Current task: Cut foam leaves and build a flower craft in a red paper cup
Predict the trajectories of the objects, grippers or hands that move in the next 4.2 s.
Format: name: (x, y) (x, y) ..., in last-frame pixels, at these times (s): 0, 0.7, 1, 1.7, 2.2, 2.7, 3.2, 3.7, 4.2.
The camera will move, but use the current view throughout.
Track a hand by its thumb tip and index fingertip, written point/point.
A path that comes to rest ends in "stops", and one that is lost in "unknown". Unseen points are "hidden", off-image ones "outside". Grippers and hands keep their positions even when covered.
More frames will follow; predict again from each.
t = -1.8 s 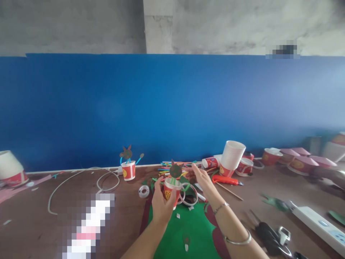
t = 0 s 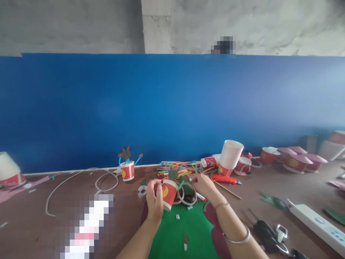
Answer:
thin white tape roll: (188, 194) (193, 190) (195, 187) (186, 194) (185, 189) (181, 180) (177, 180) (181, 174) (182, 172)
left hand: (158, 186)/(161, 183) (175, 197)/(178, 193) (184, 202)/(185, 196) (180, 200)/(179, 196) (179, 201)/(180, 199) (176, 196)/(178, 189) (171, 190)/(172, 191) (168, 194)/(171, 194) (173, 195)/(176, 193)

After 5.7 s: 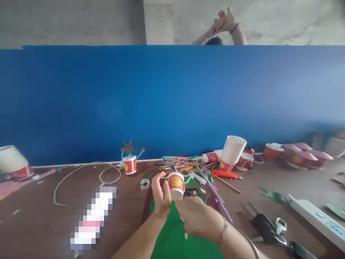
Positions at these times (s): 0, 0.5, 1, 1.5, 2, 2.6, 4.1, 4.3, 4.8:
small dark foam leaf: hidden hidden (181, 193) (169, 183) stops
left hand: (165, 182)/(163, 174) (164, 182)/(164, 174) (167, 182)/(168, 177) (166, 181)/(171, 185) (164, 180)/(167, 184) (166, 181)/(169, 184) stops
right hand: (190, 223)/(182, 218) (190, 233)/(176, 219) (186, 194)/(180, 191) (174, 182)/(168, 181) (172, 177)/(171, 181) (172, 178)/(168, 179) (173, 181)/(172, 184) (174, 179)/(172, 183) (174, 178)/(169, 180)

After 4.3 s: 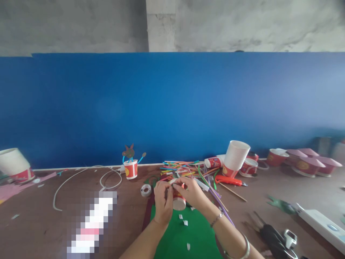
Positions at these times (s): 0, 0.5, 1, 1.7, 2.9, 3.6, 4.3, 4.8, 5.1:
small white glue tube: (202, 185) (202, 185) (202, 185) (202, 185) (200, 185) (179, 183) (178, 181) (187, 171) (203, 180)
right hand: (176, 185)/(174, 189) (176, 184)/(171, 186) (175, 185)/(170, 187) (176, 185)/(172, 189) (205, 185)/(203, 183) (185, 183)/(181, 182) (184, 182)/(179, 179) (192, 173)/(191, 171) (207, 181)/(206, 179)

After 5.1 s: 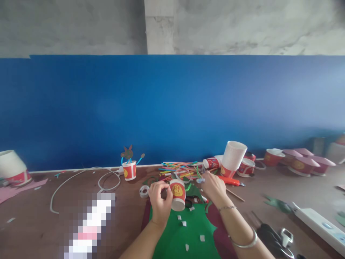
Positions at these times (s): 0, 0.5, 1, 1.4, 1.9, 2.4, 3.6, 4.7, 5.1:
small dark foam leaf: (166, 189) (173, 187) (174, 182) hidden hidden hidden hidden hidden hidden
small white glue tube: (201, 181) (202, 184) (203, 187) (204, 191) (204, 191) (204, 191) (204, 191) hidden hidden
left hand: (167, 188)/(169, 188) (172, 191)/(175, 192) (169, 187)/(169, 186) (162, 182)/(163, 185) unknown
right hand: (205, 182)/(205, 179) (177, 182)/(182, 190) (177, 182)/(178, 187) (179, 182)/(175, 177) (178, 182)/(180, 184) (177, 183)/(178, 185) (176, 185)/(178, 186) (177, 188)/(182, 192) (177, 187)/(182, 191)

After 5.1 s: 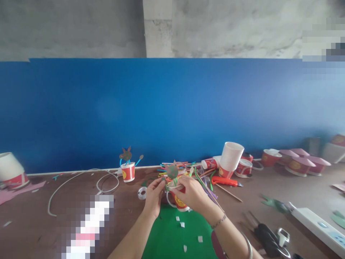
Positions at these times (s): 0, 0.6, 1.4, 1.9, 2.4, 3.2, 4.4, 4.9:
red paper cup with foam figure and green straws: (180, 197) (178, 193) (177, 191) (178, 190) (178, 190) (180, 195) (178, 196) (177, 197)
left hand: (166, 181)/(166, 178) (167, 181)/(168, 182) (165, 181)/(164, 176) (159, 178)/(161, 175) (163, 180)/(161, 183) (169, 184)/(169, 187) (169, 186)/(165, 186) (168, 185)/(164, 183)

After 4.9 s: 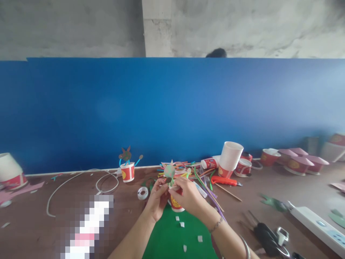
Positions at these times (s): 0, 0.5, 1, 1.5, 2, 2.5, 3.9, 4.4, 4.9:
red paper cup with foam figure and green straws: (176, 197) (176, 193) (176, 195) (175, 196) (176, 196) (174, 197) (166, 186) stops
left hand: (168, 185)/(164, 183) (164, 180)/(168, 192) (168, 185)/(167, 194) (167, 185)/(168, 196) (167, 184)/(168, 196) (167, 186)/(165, 195) (171, 187)/(158, 174) stops
right hand: (174, 189)/(179, 194) (175, 185)/(180, 191) (175, 189)/(176, 193) (174, 191)/(176, 195) (175, 192)/(176, 195) (175, 192)/(175, 196) (176, 185)/(171, 183) (177, 178)/(178, 180) (178, 180)/(179, 182)

